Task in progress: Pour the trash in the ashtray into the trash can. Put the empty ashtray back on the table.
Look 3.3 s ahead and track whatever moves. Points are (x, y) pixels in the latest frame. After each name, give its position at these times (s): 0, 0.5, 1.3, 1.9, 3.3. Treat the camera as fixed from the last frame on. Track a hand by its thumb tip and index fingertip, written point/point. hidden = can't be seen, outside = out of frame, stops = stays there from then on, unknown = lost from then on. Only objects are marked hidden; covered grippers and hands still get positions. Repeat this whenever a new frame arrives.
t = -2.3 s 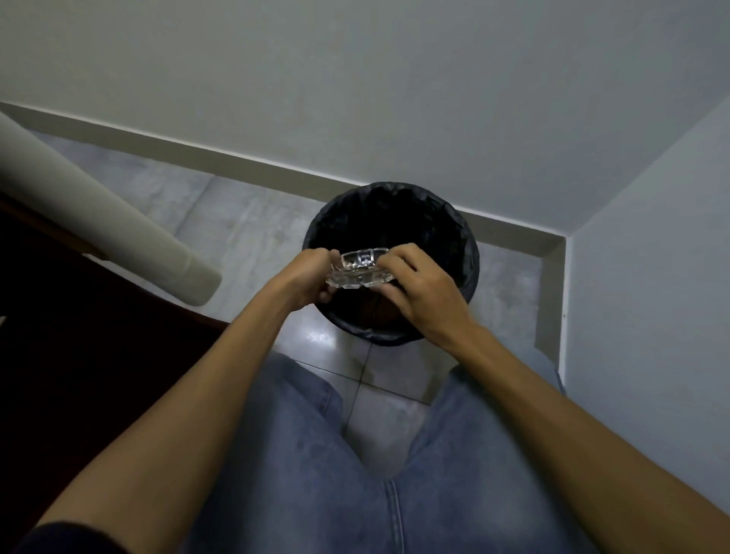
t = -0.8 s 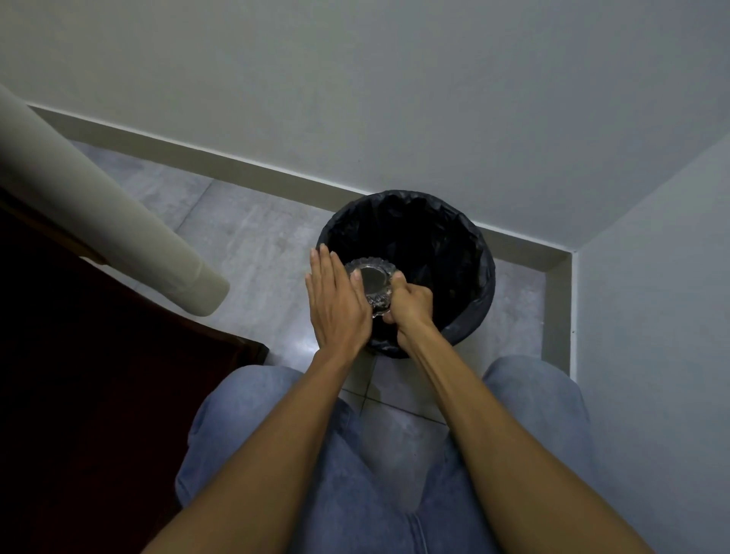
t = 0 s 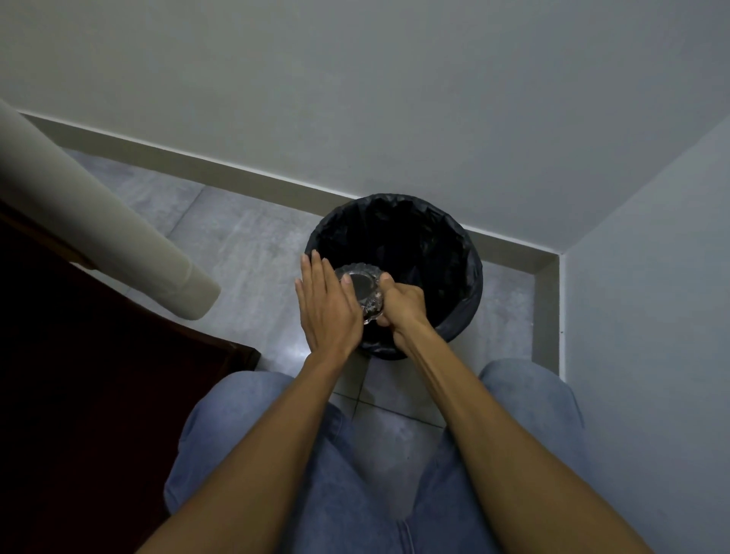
clear glass ashtray: (359, 291) (364, 271) (382, 227) hidden hidden
left hand: (342, 278)/(322, 257) (345, 249)/(348, 268) (342, 210)/(349, 206) unknown
right hand: (385, 274)/(380, 298) (362, 286)/(366, 269) (434, 210)/(409, 212) unknown

